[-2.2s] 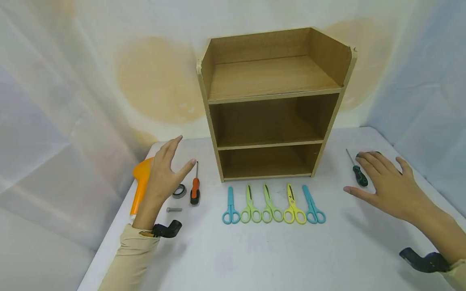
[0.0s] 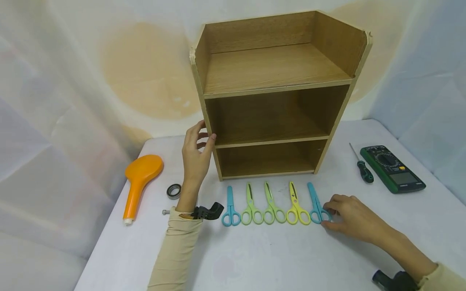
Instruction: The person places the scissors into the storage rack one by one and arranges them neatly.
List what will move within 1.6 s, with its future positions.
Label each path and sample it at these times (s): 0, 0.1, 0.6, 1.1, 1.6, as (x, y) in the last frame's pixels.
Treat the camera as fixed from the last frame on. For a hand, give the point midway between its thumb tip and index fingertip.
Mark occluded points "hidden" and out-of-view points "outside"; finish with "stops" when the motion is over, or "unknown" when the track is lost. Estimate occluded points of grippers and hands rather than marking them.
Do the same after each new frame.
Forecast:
blue scissors: (317, 205) (317, 205) (318, 205) (322, 200) (324, 194)
right hand: (322, 219) (322, 218) (327, 214) (332, 210) (338, 203)

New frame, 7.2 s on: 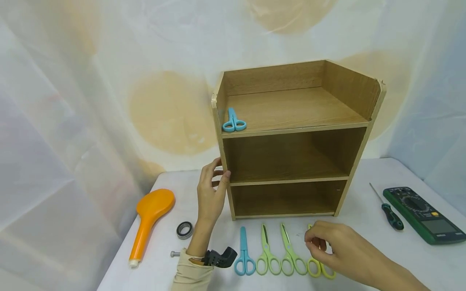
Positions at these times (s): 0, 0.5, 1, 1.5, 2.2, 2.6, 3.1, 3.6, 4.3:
yellow scissors: (318, 260) (318, 260) (318, 260) (318, 260) (317, 254) (318, 255) (317, 252) (311, 241) (303, 221)
right hand: (307, 246) (320, 252) (326, 257) (329, 265) (329, 265) (332, 265) (334, 260) (330, 248) (321, 227)

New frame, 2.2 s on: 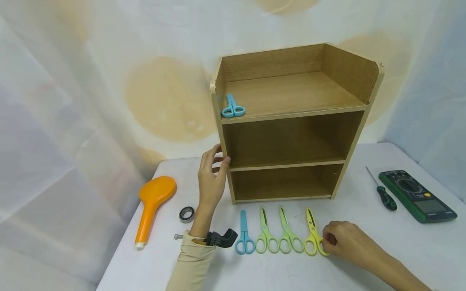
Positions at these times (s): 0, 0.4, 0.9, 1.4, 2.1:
yellow scissors: (314, 234) (314, 235) (313, 231) (308, 221) (300, 202)
right hand: (325, 245) (327, 245) (329, 240) (326, 229) (317, 209)

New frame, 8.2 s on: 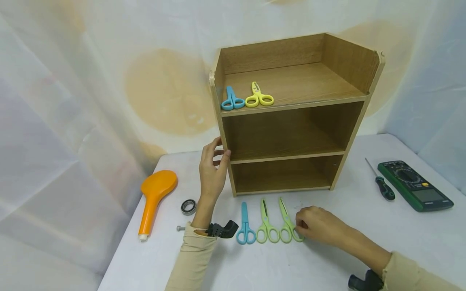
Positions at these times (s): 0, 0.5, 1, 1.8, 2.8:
light green scissors: (288, 222) (292, 220) (303, 211) (298, 158) (296, 94)
right hand: (298, 230) (305, 228) (316, 219) (321, 166) (309, 97)

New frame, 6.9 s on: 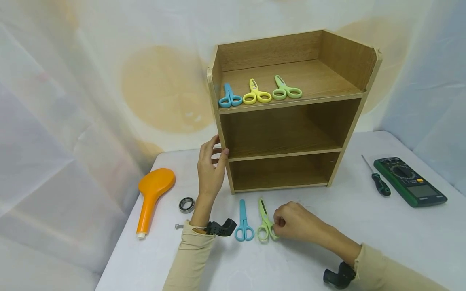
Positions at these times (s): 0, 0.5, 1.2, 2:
light green scissors: (267, 222) (281, 214) (314, 179) (319, 91)
right hand: (279, 229) (295, 222) (333, 188) (338, 99)

